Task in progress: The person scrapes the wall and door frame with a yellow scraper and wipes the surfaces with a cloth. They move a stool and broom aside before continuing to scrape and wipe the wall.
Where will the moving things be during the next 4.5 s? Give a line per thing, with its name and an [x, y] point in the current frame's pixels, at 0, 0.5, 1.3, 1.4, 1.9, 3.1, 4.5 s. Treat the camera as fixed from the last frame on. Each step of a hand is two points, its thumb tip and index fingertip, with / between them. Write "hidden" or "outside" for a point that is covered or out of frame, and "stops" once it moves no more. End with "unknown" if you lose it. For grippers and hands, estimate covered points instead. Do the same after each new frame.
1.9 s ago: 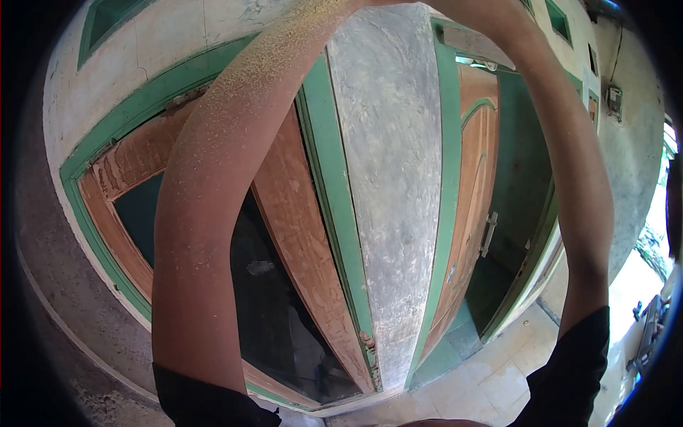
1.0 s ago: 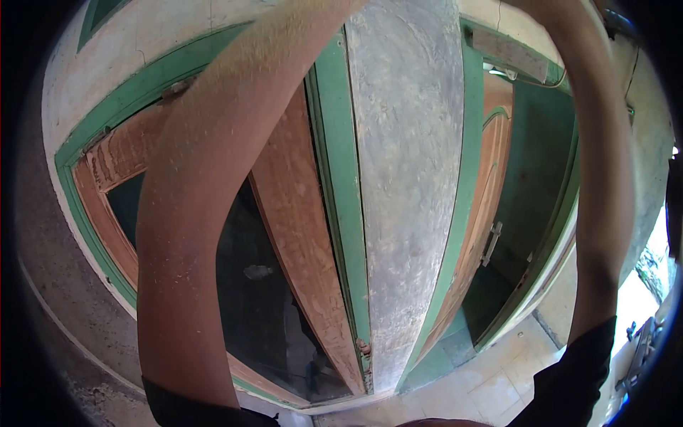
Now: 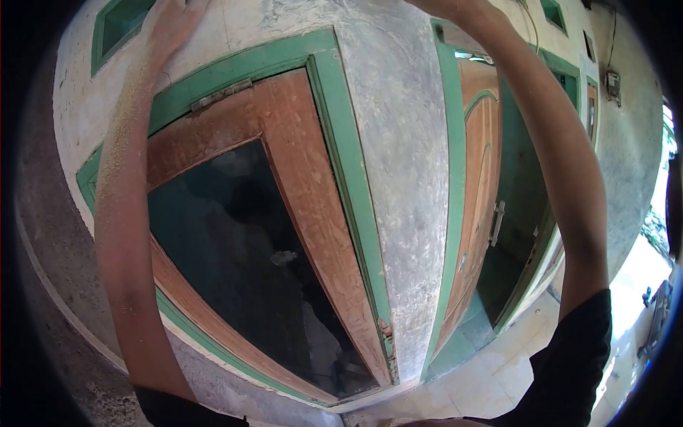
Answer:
right hand: outside outside outside outside [407, 18]/[411, 9] [384, 15]/[407, 2] [398, 78]/[407, 78]

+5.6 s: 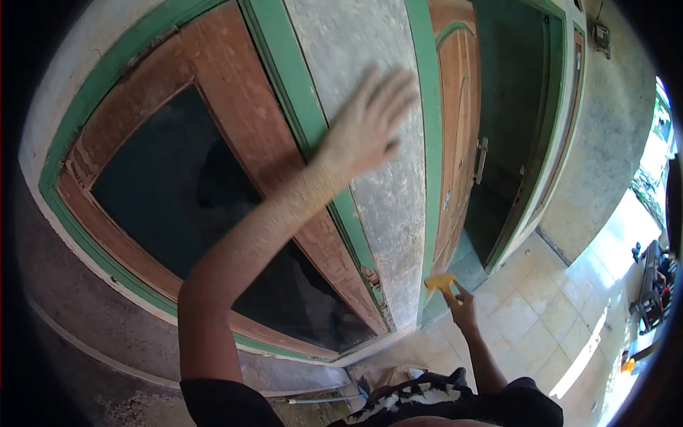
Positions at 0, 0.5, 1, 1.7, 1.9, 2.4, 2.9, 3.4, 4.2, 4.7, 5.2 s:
yellow scraper: [442, 283] [421, 269] [360, 253] [363, 110] [363, 115] [362, 119] [362, 121] [371, 155] [343, 100] [349, 95] [291, 143]
folded grey-white cloth: hidden hidden hidden hidden hidden outside outside [364, 21] [385, 102] [313, 63] [343, 34]
left hand: [400, 141]/[414, 96] [425, 295]/[423, 287] [374, 263]/[375, 267] [318, 109]/[321, 102] [323, 107]/[323, 106] [323, 108]/[321, 110] [319, 112]/[324, 110] [349, 127]/[338, 125] [372, 98]/[359, 130] [339, 116]/[331, 121] [265, 116]/[250, 136]
right hand: [445, 294]/[454, 281] [432, 285]/[438, 267] [411, 258]/[408, 214] outside outside outside outside [402, 45]/[401, 21] [385, 123]/[370, 76] [347, 90]/[308, 60] [349, 64]/[320, 35]

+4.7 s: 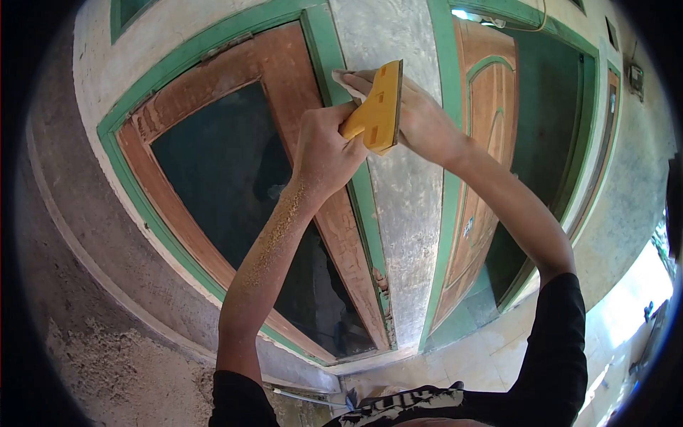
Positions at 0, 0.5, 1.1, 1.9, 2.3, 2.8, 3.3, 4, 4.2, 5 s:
yellow scraper: [377, 110] [330, 141] [330, 155] [331, 157] [331, 158] [325, 157] [318, 159] [330, 162] [329, 166] [334, 169]
folded grey-white cloth: [352, 82] [381, 61] [388, 5] outside [291, 3] [419, 54] [372, 215] [300, 31] [308, 18] outside
left hand: [367, 124]/[361, 127] [313, 117]/[299, 130] [310, 121]/[297, 141] [312, 121]/[296, 142] [312, 122]/[296, 142] [310, 120]/[295, 142] [306, 119]/[288, 145] [311, 126]/[294, 144] [312, 130]/[295, 146] [317, 143]/[298, 147]
right hand: [375, 106]/[348, 80] [384, 86]/[362, 61] [378, 17]/outside outside [327, 7]/outside [409, 96]/[404, 69] [391, 207]/[379, 191] [335, 37]/[322, 20] outside outside

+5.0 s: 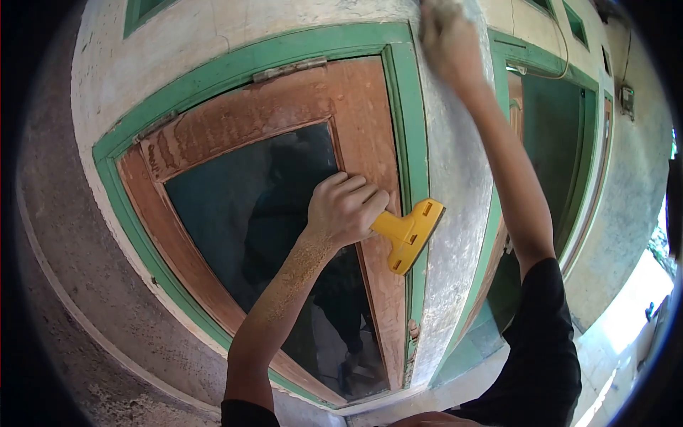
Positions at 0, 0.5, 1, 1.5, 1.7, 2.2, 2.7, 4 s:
folded grey-white cloth: [442, 9] [309, 3] [293, 20] [276, 38] [298, 34] [349, 28] [436, 148] [539, 66]
right hand: [410, 8]/outside [365, 9]/outside [396, 2]/outside [326, 39]/[300, 10] outside [374, 31]/[363, 4] [455, 169]/[444, 146] [540, 47]/[549, 44]

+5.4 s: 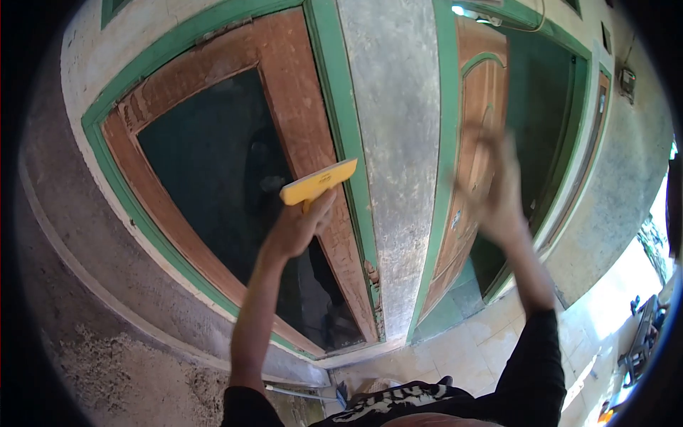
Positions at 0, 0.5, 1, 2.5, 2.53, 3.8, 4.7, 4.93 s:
yellow scraper: [317, 186] [362, 316] [348, 327] [329, 293] [328, 294] [379, 242] [372, 90] outside
left hand: [329, 195]/[331, 204] [364, 314]/[372, 316] [348, 337]/[343, 326] [307, 308]/[298, 286] [308, 309]/[298, 286] [319, 299]/[315, 291] [325, 216]/[330, 193] [379, 64]/[394, 21]
right hand: [444, 181]/[468, 133] [371, 352]/[365, 338] [357, 342]/[358, 341] [332, 310]/[331, 314] [332, 310]/[330, 314] [381, 265]/[389, 246] [390, 129]/[397, 75] [372, 10]/outside

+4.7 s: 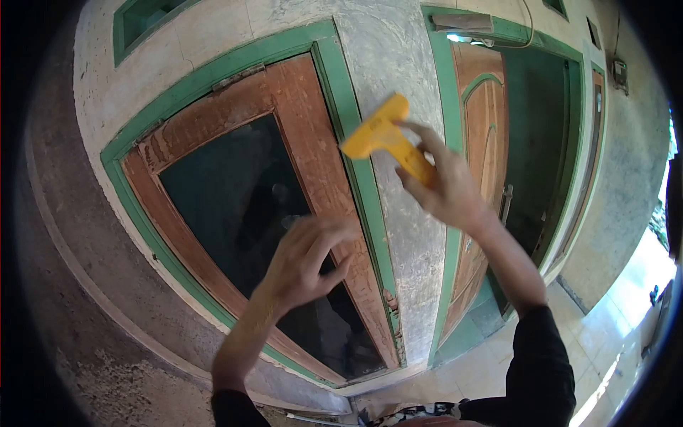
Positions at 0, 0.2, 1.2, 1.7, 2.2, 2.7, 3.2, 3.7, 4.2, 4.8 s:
yellow scraper: [382, 135] [344, 30] hidden hidden hidden hidden hidden hidden hidden hidden
left hand: [347, 251]/[351, 230] [387, 111]/[399, 76] [405, 9]/outside [402, 11]/outside [409, 12]/outside [405, 6]/outside [394, 8]/outside [397, 8]/outside [398, 1]/outside outside
right hand: [401, 168]/[403, 118] [376, 57]/[364, 28] [382, 12]/[397, 12] [382, 7]/[392, 6] [383, 1]/outside outside [371, 3]/[382, 4] [378, 6]/[389, 7] outside outside

